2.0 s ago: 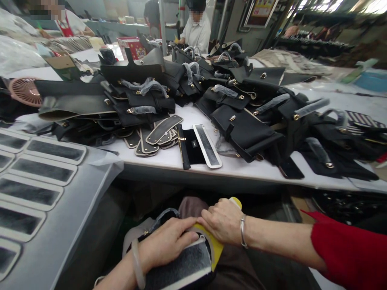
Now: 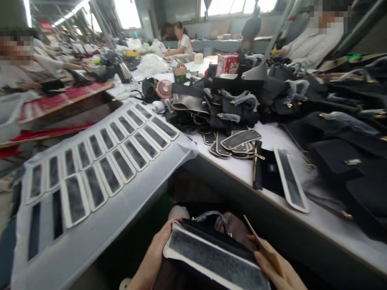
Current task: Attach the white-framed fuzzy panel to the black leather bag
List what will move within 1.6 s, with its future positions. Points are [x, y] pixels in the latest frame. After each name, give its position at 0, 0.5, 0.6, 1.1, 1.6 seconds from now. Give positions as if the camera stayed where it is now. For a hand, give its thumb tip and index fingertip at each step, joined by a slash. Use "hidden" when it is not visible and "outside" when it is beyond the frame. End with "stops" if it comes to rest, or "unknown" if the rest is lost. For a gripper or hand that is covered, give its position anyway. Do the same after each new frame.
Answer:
black leather bag with white-framed panel: [213, 258] [191, 246] [183, 245] [179, 239] [176, 243]
yellow leather piece: [263, 246] [226, 224] [202, 226] [174, 215] [177, 217]
left hand: [171, 223]/[181, 218] [162, 225]/[176, 222] [163, 226]/[174, 217] [160, 226]/[153, 208] [161, 226]/[166, 213]
right hand: [255, 252]/[245, 239] [224, 221]/[225, 224] [198, 211]/[208, 221] [160, 209]/[171, 208] [158, 216]/[171, 211]

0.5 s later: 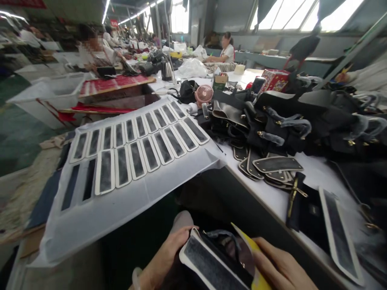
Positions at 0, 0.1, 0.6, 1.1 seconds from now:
black leather bag with white-framed panel: [213, 266] [205, 261] [200, 252] [199, 255]
yellow leather piece: [254, 258] [226, 248] [199, 224] [201, 227]
left hand: [189, 231]/[200, 231] [188, 230]/[196, 226] [184, 229]/[174, 207] [187, 230]/[191, 218]
right hand: [255, 254]/[250, 256] [226, 230]/[232, 245] [185, 211]/[195, 214] [183, 219]/[194, 217]

